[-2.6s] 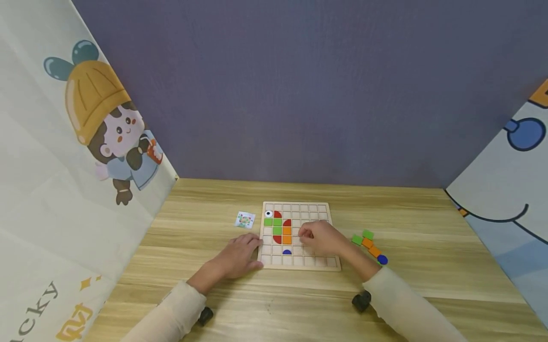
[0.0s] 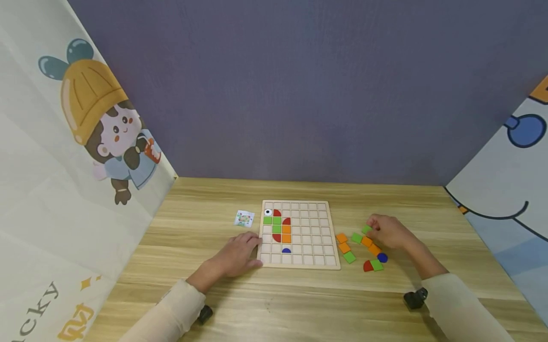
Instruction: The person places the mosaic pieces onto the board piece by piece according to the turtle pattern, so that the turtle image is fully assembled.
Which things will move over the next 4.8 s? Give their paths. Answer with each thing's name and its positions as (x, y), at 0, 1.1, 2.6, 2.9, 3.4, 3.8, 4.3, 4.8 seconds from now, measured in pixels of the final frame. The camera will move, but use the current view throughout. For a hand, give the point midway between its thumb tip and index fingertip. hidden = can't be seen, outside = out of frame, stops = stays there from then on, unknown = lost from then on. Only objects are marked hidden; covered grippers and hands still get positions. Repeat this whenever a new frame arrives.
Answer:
green square tile: (366, 229) (341, 220) (299, 220) stops
right hand: (371, 233) (346, 220) (303, 220) (301, 220) (299, 216) (301, 214) (314, 211) (332, 218)

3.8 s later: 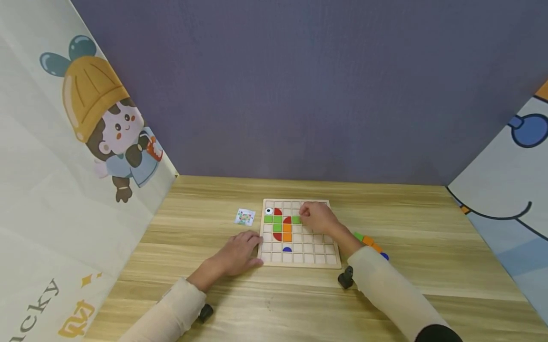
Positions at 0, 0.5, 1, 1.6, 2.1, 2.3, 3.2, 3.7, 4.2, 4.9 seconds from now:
orange square tile: (342, 240) (342, 240) (342, 240) (342, 240) (342, 237) (342, 237) (345, 235) (344, 235) (330, 229) (306, 228)
right hand: (302, 218) (315, 215) (334, 224) (345, 236) (347, 239) (346, 239) (349, 238) (349, 236) (335, 229) (310, 228)

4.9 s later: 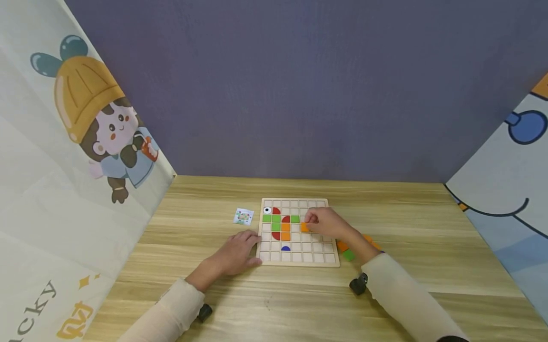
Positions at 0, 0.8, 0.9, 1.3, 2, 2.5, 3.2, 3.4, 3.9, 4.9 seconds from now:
green square tile: (356, 233) (356, 233) (356, 233) (356, 233) (356, 233) (356, 222) (357, 223) (357, 222) (355, 219) (329, 214)
right hand: (309, 227) (299, 227) (301, 226) (312, 219) (347, 214) (357, 224) (358, 227) (358, 227) (360, 222) (333, 213)

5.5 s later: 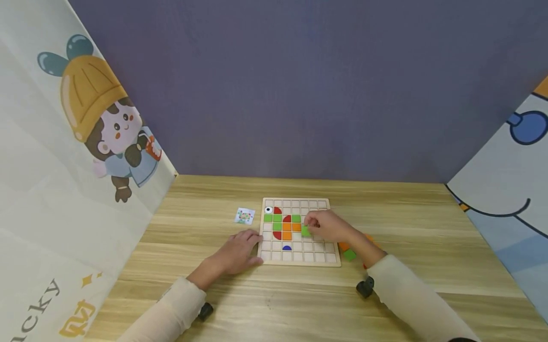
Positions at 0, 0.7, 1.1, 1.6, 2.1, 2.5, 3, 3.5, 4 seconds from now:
green square tile: (306, 232) (296, 236) stops
right hand: (309, 230) (300, 235) (302, 234) (319, 232) (336, 233) (344, 242) (348, 247) (352, 247) (350, 240)

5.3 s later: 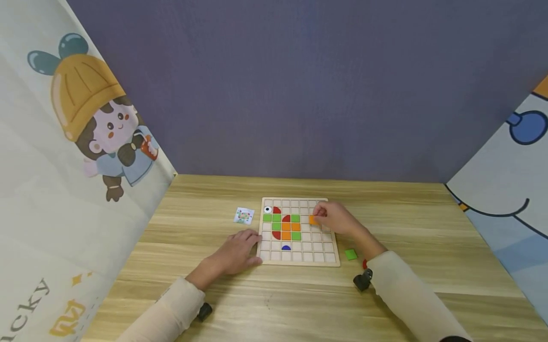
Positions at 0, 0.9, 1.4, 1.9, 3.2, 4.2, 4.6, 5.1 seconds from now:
orange square tile: (313, 219) (297, 229) stops
green square tile: (350, 255) (350, 255) (350, 255) (350, 255) (343, 263) (341, 260) (336, 250) (323, 241)
left hand: (263, 250) (251, 258) stops
right hand: (317, 219) (302, 227) (305, 223) (317, 230) (346, 266) (346, 263) (341, 252) (327, 241)

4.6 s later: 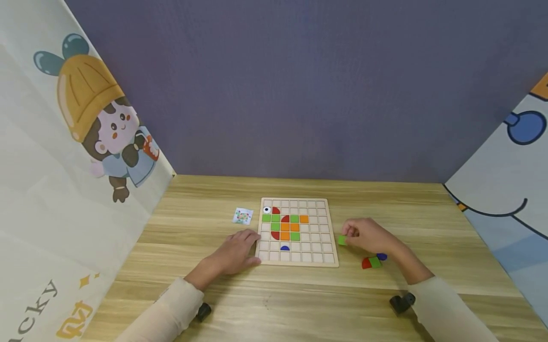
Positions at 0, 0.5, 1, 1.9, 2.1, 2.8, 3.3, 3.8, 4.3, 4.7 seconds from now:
green square tile: (342, 240) (328, 232) (314, 227) (305, 228) (305, 228) (304, 220) stops
right hand: (347, 241) (333, 232) (319, 226) (309, 227) (309, 227) (318, 219) (339, 210) (355, 221) (364, 230) (365, 230)

